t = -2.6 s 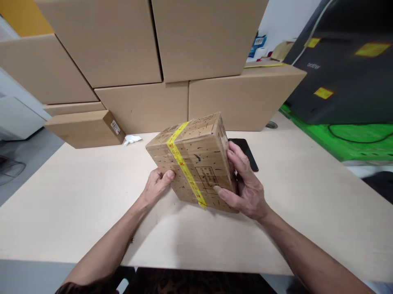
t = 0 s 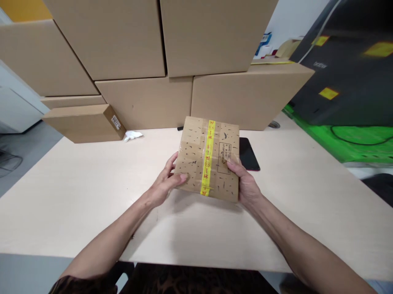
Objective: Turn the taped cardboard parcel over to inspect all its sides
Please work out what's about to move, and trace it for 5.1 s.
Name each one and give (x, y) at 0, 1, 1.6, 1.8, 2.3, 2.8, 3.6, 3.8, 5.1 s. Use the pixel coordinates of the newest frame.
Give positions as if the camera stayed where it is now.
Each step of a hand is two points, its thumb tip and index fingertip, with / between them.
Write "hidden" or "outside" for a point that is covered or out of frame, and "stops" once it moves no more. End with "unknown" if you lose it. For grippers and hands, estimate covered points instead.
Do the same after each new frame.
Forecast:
cardboard parcel with yellow tape: (209, 159) (201, 153) (203, 170) (207, 175) (206, 159) (203, 157) (201, 148) (201, 145) (198, 154)
right hand: (225, 158)/(223, 152) (232, 155)/(230, 144) (229, 163)/(223, 141) (234, 163)/(233, 137) (247, 170)/(246, 131) (241, 157)/(233, 145) (246, 147)/(240, 141) (253, 148)/(244, 140) (237, 150)/(231, 149)

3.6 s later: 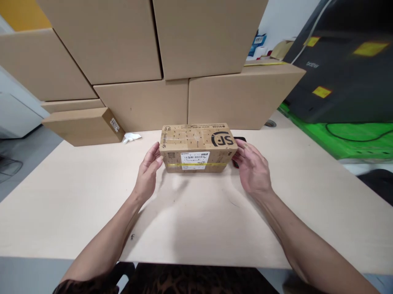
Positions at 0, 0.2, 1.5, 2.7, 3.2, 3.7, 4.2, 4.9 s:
cardboard parcel with yellow tape: (198, 148) (197, 145) (195, 154) (212, 148) (203, 143) (205, 155) (201, 166) (192, 160)
left hand: (163, 156)/(162, 143) (158, 155)/(163, 143) (164, 153)/(167, 153) (159, 178)/(165, 149) (172, 166)/(164, 151) (178, 170)/(167, 153) (172, 166)/(171, 152) (157, 159)/(153, 146)
right hand: (241, 146)/(236, 141) (248, 147)/(239, 140) (233, 150)/(227, 148) (250, 152)/(248, 139) (248, 151)/(238, 136) (233, 156)/(233, 136) (227, 167)/(225, 144) (230, 159)/(232, 137)

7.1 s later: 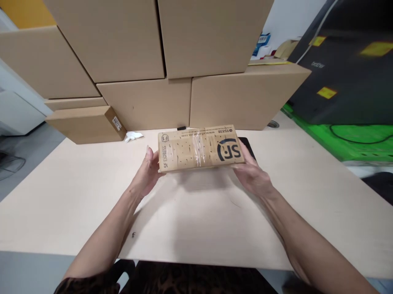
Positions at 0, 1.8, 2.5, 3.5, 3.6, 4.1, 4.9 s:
right hand: (233, 162)/(228, 138) (236, 147)/(233, 140) (245, 144)/(244, 149) (229, 149)/(224, 150) (230, 150)/(225, 149) (235, 148)/(233, 145) (239, 149)/(234, 142)

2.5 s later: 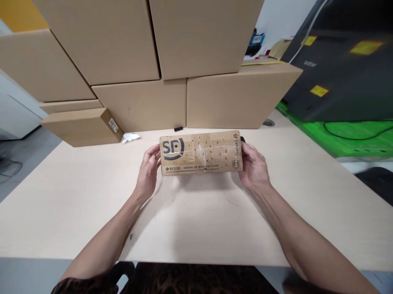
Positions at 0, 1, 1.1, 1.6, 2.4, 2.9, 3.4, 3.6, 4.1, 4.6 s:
cardboard parcel with yellow tape: (201, 153) (192, 151) (192, 149) (196, 146) (195, 143) (195, 154) (194, 155) (197, 142) (198, 146) (199, 155)
left hand: (157, 158)/(161, 146) (167, 156)/(165, 153) (168, 159)/(165, 151) (174, 168)/(168, 151) (167, 160)/(159, 148) (160, 158)/(162, 149) (149, 149)/(154, 144) (164, 159)/(166, 148) (178, 177)/(169, 145) (147, 163)/(164, 148)
right hand: (240, 143)/(239, 148) (224, 148)/(220, 150) (225, 149)/(221, 148) (231, 147)/(229, 144) (234, 148)/(229, 142) (232, 144)/(224, 142) (233, 147)/(227, 145) (227, 152)/(225, 149) (229, 153)/(220, 148) (244, 153)/(224, 150)

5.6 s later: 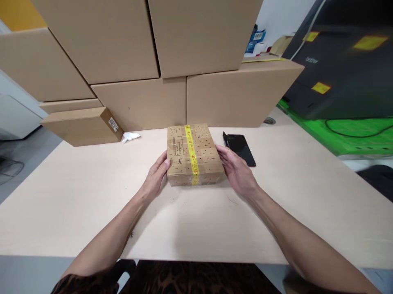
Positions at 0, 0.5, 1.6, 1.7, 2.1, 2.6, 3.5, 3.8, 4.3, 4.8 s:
cardboard parcel with yellow tape: (193, 154) (186, 145) (198, 136) (201, 135) (198, 138) (196, 167) (198, 155) (191, 154) (182, 171) (183, 170)
left hand: (170, 159)/(172, 149) (164, 160)/(160, 139) (170, 167)/(166, 146) (171, 167)/(168, 149) (167, 164)/(167, 156) (179, 193)/(162, 143) (170, 161)/(172, 144) (168, 168)/(167, 142) (156, 165)/(171, 154) (159, 156)/(164, 147)
right hand: (226, 149)/(216, 145) (228, 158)/(218, 147) (247, 152)/(234, 144) (244, 153)/(234, 149) (236, 149)/(229, 151) (232, 154)/(228, 167) (221, 152)/(220, 157) (225, 155)/(219, 157) (242, 139)/(240, 141) (234, 147)/(232, 145)

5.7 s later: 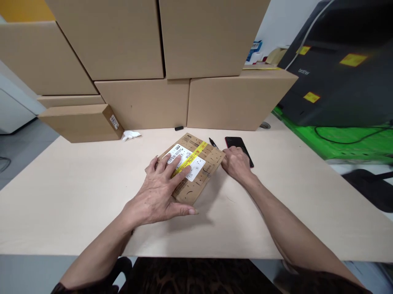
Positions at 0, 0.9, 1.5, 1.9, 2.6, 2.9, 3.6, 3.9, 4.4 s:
cardboard parcel with yellow tape: (190, 168) (199, 175) stops
black marker pen: (216, 147) (253, 140) (236, 146) hidden (246, 161) (246, 145) (243, 162) (233, 192) (232, 193)
left hand: (195, 214)/(193, 168) (186, 220)/(195, 176) (181, 216)/(191, 175) (181, 215)/(192, 176) (180, 214)/(194, 176) (181, 214)/(194, 174) (181, 213)/(194, 176) (180, 212)/(193, 175) (180, 209)/(194, 174)
right hand: (222, 155)/(222, 158) (265, 131)/(262, 139) (241, 141)/(248, 141) (230, 130)/(240, 139) (237, 155)/(235, 154) (235, 140)/(234, 144) (235, 160)/(231, 158) (233, 174)/(224, 175) (229, 156)/(245, 145)

